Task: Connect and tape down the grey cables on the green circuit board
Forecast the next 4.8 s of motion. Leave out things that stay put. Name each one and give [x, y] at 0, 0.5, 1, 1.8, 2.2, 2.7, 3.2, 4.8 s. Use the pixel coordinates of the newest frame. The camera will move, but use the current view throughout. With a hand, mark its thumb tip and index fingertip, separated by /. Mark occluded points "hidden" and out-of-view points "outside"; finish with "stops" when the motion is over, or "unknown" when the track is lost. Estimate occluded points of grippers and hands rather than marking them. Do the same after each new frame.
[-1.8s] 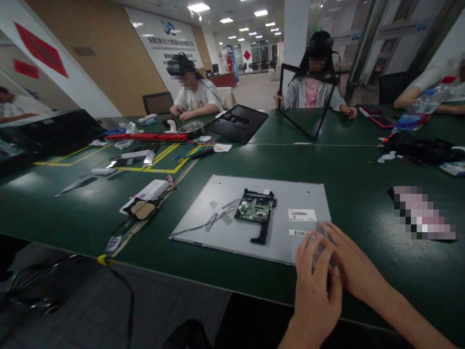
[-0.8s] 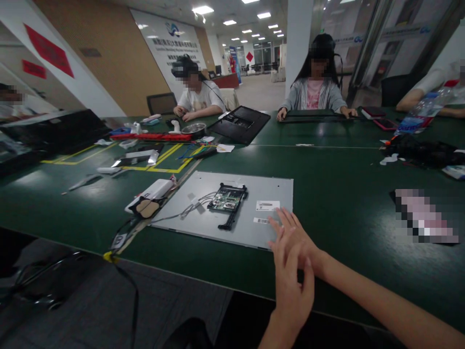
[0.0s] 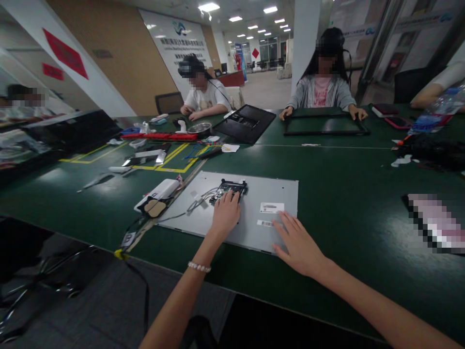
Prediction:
grey metal display panel: [234, 212] [235, 207] [235, 207] [235, 207] [235, 207] [234, 209] [234, 211] [316, 238]
green circuit board in black bracket: [230, 194] [221, 182] stops
long strip of grey tape: [200, 199] [200, 199] [204, 167] [207, 167] [230, 163] [229, 167] stops
short piece of grey tape: [240, 182] [240, 182] [240, 182] [240, 182] [233, 167] [235, 170] stops
left hand: [237, 204]/[239, 193] [229, 189]/[230, 181] [212, 182]/[208, 178] [195, 178]/[200, 167] [226, 168]/[230, 160] [190, 182]/[191, 180] unknown
right hand: [274, 246]/[273, 223] [274, 245]/[272, 221] [273, 244]/[272, 220] [274, 243]/[272, 220] [274, 244]/[272, 220] [284, 224]/[286, 205] [304, 206]/[306, 197] unknown

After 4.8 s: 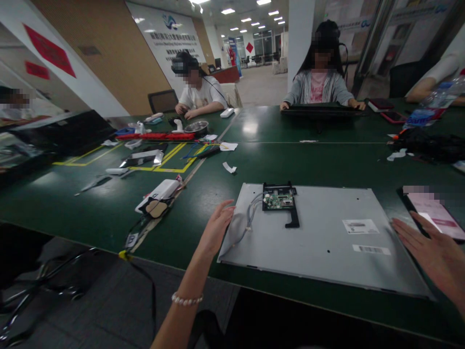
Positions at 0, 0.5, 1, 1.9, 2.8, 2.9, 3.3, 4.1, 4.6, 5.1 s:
grey metal display panel: [316, 233] [325, 234] stops
green circuit board in black bracket: [279, 200] [279, 200] [279, 200] [319, 215] [320, 221] [320, 222] [320, 221] [321, 221] [322, 225] [323, 231]
long strip of grey tape: [228, 167] [228, 167] [228, 167] [228, 167] [228, 167] [228, 167] [228, 167] [237, 168] [277, 194] [275, 200]
short piece of grey tape: [234, 170] [234, 170] [234, 170] [234, 170] [234, 170] [234, 170] hidden hidden hidden [281, 204]
left hand: [233, 209]/[234, 202] [245, 216]/[244, 207] [272, 221]/[263, 192] [307, 234]/[309, 190] [308, 243]/[308, 195] [307, 243]/[309, 196] [249, 180]/[250, 169] [236, 170]/[236, 172] [271, 198]/[273, 200] [274, 205]/[275, 205]

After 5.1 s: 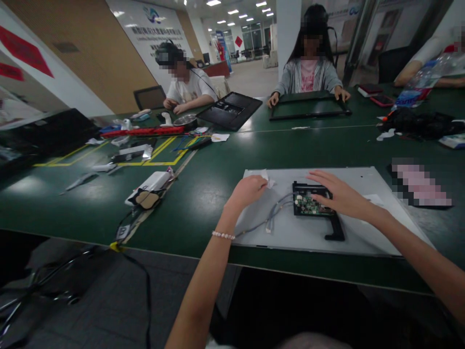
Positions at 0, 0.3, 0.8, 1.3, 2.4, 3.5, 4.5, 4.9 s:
long strip of grey tape: [265, 178] [266, 184] [264, 187] [266, 189] [261, 188] [274, 201] [277, 208] [277, 205]
short piece of grey tape: [272, 183] [273, 186] [283, 181] [306, 181] [301, 181] stops
left hand: [265, 186]/[267, 187] [263, 185]/[264, 188] [260, 189]/[265, 188] [262, 192]/[269, 185] [257, 178]/[261, 174] [264, 190]/[268, 191] [264, 201]/[268, 191] [270, 216]/[277, 206]
right hand: [313, 197]/[306, 178] [277, 191]/[275, 186] [285, 183]/[285, 183] [310, 182]/[306, 182] [310, 184]/[304, 181] [305, 194]/[295, 188] [290, 218]/[283, 218] [290, 217]/[284, 217]

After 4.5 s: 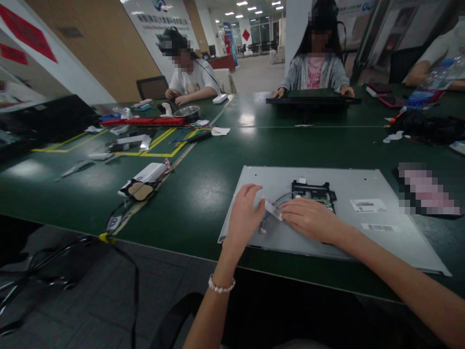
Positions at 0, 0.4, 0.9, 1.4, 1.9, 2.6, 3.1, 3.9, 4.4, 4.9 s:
grey metal display panel: [318, 210] [318, 210] [318, 210] [318, 210] [318, 210] [317, 210] [291, 209] [254, 198] [243, 198] [243, 198]
grey cable bundle: [267, 215] [274, 208] [276, 206] [278, 206] [279, 206] [171, 191] stops
long strip of grey tape: [272, 209] [272, 206] [271, 204] [273, 204] [281, 210] [172, 180] stops
left hand: [261, 201]/[265, 190] [266, 216]/[274, 207] [272, 221]/[279, 208] [274, 215]/[275, 203] [281, 218]/[279, 206] [274, 213]/[276, 201] [266, 214]/[269, 202] [267, 215]/[270, 205] [325, 239]/[320, 216] [341, 259]/[341, 261]
right hand: [287, 220]/[280, 219] [287, 219]/[281, 218] [288, 223]/[281, 222] [287, 226]/[284, 228] [295, 217]/[289, 219] [399, 224]/[397, 208] [371, 231]/[367, 209] [310, 231]/[302, 206] [355, 179]/[339, 184] [307, 293]/[285, 291]

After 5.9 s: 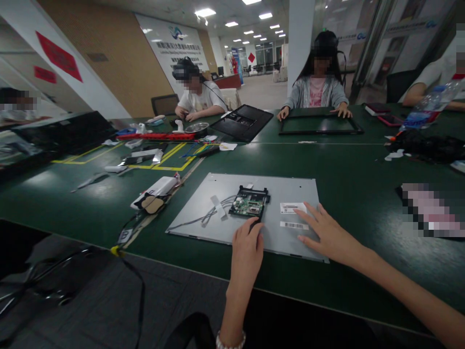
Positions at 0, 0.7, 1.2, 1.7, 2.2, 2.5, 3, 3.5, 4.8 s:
grey metal display panel: [251, 213] [233, 213] stops
green circuit board in black bracket: [248, 205] [248, 205] [221, 199] [222, 197] [226, 193] [224, 193] [221, 196] [220, 195] [260, 196]
long strip of grey tape: [218, 207] [218, 207] [218, 207] [218, 207] [218, 207] [218, 207] [193, 197] [207, 163] [225, 168]
short piece of grey tape: [249, 186] [249, 186] [249, 186] [237, 174] [231, 168] stops
left hand: [257, 235]/[265, 226] [233, 234]/[242, 223] [228, 231]/[238, 221] [234, 186]/[235, 186] [231, 171]/[233, 172] [225, 172]/[229, 169] [198, 194]/[197, 194] [200, 165]/[201, 166] unknown
right hand: [301, 239]/[296, 211] [274, 232]/[270, 210] [235, 216]/[232, 203] [234, 215]/[232, 202] [235, 214]/[232, 201] [234, 214]/[232, 201] [235, 214]/[233, 202] [235, 215]/[233, 202] [296, 209]/[299, 192]

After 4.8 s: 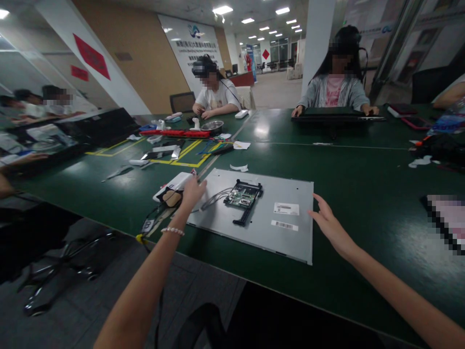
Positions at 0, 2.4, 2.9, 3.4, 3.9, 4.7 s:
grey metal display panel: [249, 210] [287, 222] [309, 230] [338, 237] stops
green circuit board in black bracket: [243, 197] [243, 197] [243, 197] [243, 197] [304, 211] [325, 226]

